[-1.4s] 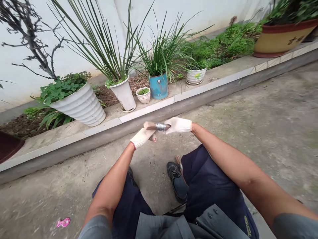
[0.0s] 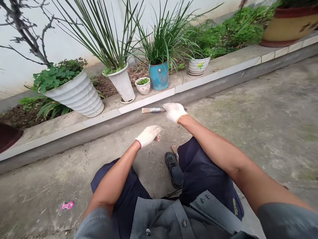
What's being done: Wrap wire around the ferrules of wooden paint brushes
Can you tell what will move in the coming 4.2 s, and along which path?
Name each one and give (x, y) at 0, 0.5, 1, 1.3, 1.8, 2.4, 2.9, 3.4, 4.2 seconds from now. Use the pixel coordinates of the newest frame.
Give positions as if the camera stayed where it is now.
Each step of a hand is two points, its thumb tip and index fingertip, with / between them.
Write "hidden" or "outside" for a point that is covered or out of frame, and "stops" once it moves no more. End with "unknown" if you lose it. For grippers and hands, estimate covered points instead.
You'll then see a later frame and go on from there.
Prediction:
wooden brush wrapped with silver wire: (163, 110) (164, 125) (162, 113) (168, 113) (162, 125) (169, 117) (167, 123) (161, 118) (165, 121)
left hand: (162, 129)/(163, 133) (149, 126)/(147, 132) (161, 128)/(163, 134) (158, 130)/(160, 132) (155, 126)/(154, 130) (161, 131)/(161, 135) (153, 128)/(150, 133) (159, 128)/(160, 133) (149, 126)/(149, 130)
right hand: (165, 112)/(165, 111) (172, 126)/(169, 127) (161, 120)/(160, 118) (170, 114)/(169, 114) (166, 127)/(165, 127) (169, 117)/(170, 118) (169, 124)/(168, 124) (163, 123)/(164, 121) (166, 118)/(167, 119)

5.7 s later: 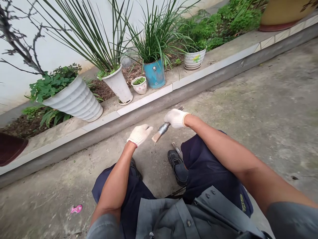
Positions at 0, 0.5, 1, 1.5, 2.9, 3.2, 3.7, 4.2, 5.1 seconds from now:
wooden brush wrapped with silver wire: (166, 125) (165, 110) (168, 123) (163, 120) (160, 113) (169, 120) (162, 125) (159, 114) (167, 131)
left hand: (152, 127)/(149, 133) (162, 131)/(164, 128) (156, 133)/(155, 138) (158, 129)/(161, 134) (161, 131)/(164, 134) (159, 134)/(158, 139) (153, 130)/(151, 136) (163, 133)/(166, 131) (156, 132)/(155, 137)
right hand: (173, 125)/(171, 125) (168, 114)/(168, 113) (167, 124)/(166, 123) (166, 124)/(165, 123) (162, 119)/(162, 119) (169, 119)/(170, 120) (162, 122)/(161, 124) (163, 115)/(161, 114) (169, 128)/(169, 129)

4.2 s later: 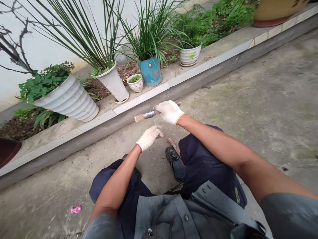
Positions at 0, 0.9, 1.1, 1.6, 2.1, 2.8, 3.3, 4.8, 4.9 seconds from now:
wooden brush wrapped with silver wire: (156, 112) (164, 129) (163, 131) (161, 114) (161, 122) (156, 110) (160, 124) (156, 114) (155, 109)
left hand: (160, 131)/(163, 129) (153, 131)/(152, 135) (155, 131)/(153, 136) (160, 132)/(162, 133) (152, 130)/(150, 136) (157, 129)/(160, 131) (152, 131)/(149, 137) (157, 127)/(160, 131) (158, 129)/(161, 132)
right hand: (160, 113)/(158, 112) (166, 126)/(165, 127) (169, 131)/(168, 132) (165, 115)/(164, 115) (159, 125)/(156, 124) (161, 112)/(160, 112) (161, 129)/(158, 127) (158, 120)/(159, 118) (160, 114)/(160, 112)

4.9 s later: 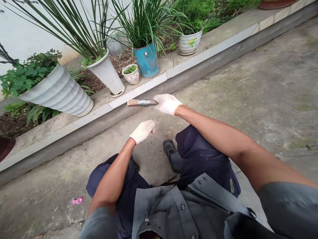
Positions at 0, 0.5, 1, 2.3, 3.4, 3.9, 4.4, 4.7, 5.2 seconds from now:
wooden brush wrapped with silver wire: (151, 102) (156, 113) (152, 115) (152, 107) (152, 114) (159, 112) (157, 118) (159, 115) (154, 112)
left hand: (155, 123)/(158, 126) (148, 124)/(147, 129) (152, 122)/(154, 123) (155, 123)/(158, 125) (153, 123)/(155, 124) (156, 125)/(157, 126) (150, 124)/(146, 126) (150, 127)/(149, 129) (151, 122)/(151, 125)
right hand: (156, 107)/(156, 106) (154, 113)/(153, 111) (154, 118)/(154, 118) (157, 111)/(157, 109) (157, 119)/(157, 117) (158, 111)/(160, 111) (159, 114)/(158, 115) (160, 110)/(160, 111) (159, 117)/(158, 115)

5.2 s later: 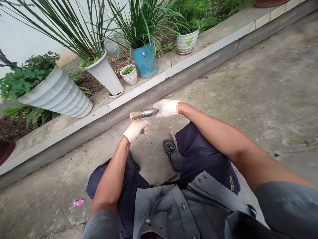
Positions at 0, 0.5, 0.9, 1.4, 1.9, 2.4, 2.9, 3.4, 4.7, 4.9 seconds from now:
wooden brush wrapped with silver wire: (153, 112) (161, 110) (153, 112) (160, 109) (158, 118) (155, 102) (157, 111) (152, 100) (155, 100) (160, 103)
left hand: (150, 122)/(150, 125) (150, 124)/(151, 126) (146, 118)/(146, 120) (155, 128)/(155, 129) (148, 124)/(146, 127) (152, 121)/(154, 122) (141, 116)/(141, 120) (147, 117)/(150, 118) (152, 121)/(154, 121) (147, 121)/(148, 125)
right hand: (157, 116)/(157, 114) (161, 108)/(162, 108) (159, 116)/(157, 115) (160, 107)/(162, 108) (164, 117)/(161, 119) (160, 103)/(158, 103) (161, 109)/(159, 110) (156, 102)/(155, 102) (161, 102)/(159, 101) (161, 101)/(162, 102)

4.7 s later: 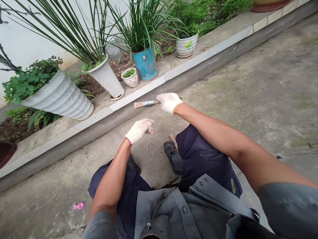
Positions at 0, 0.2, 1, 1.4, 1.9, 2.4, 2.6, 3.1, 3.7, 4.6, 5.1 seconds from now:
wooden brush wrapped with silver wire: (156, 102) (161, 106) (154, 104) (160, 112) (152, 109) (158, 107) (158, 110) (158, 120) (158, 105) (151, 109) (158, 113)
left hand: (152, 123)/(155, 124) (147, 124)/(149, 127) (153, 123)/(154, 124) (144, 122)/(145, 126) (145, 120)/(147, 122) (150, 126)/(153, 126) (150, 127)/(150, 131) (144, 125)/(144, 127) (152, 125)/(154, 126) (144, 120)/(147, 122) (144, 126)/(143, 132)
right hand: (161, 105)/(160, 104) (162, 104)/(162, 105) (159, 108)/(158, 107) (163, 109)/(163, 110) (158, 114)/(158, 113) (163, 108)/(161, 107) (160, 109)/(161, 109) (165, 121)/(162, 122) (163, 108)/(162, 106) (156, 115)/(156, 113) (161, 111)/(161, 112)

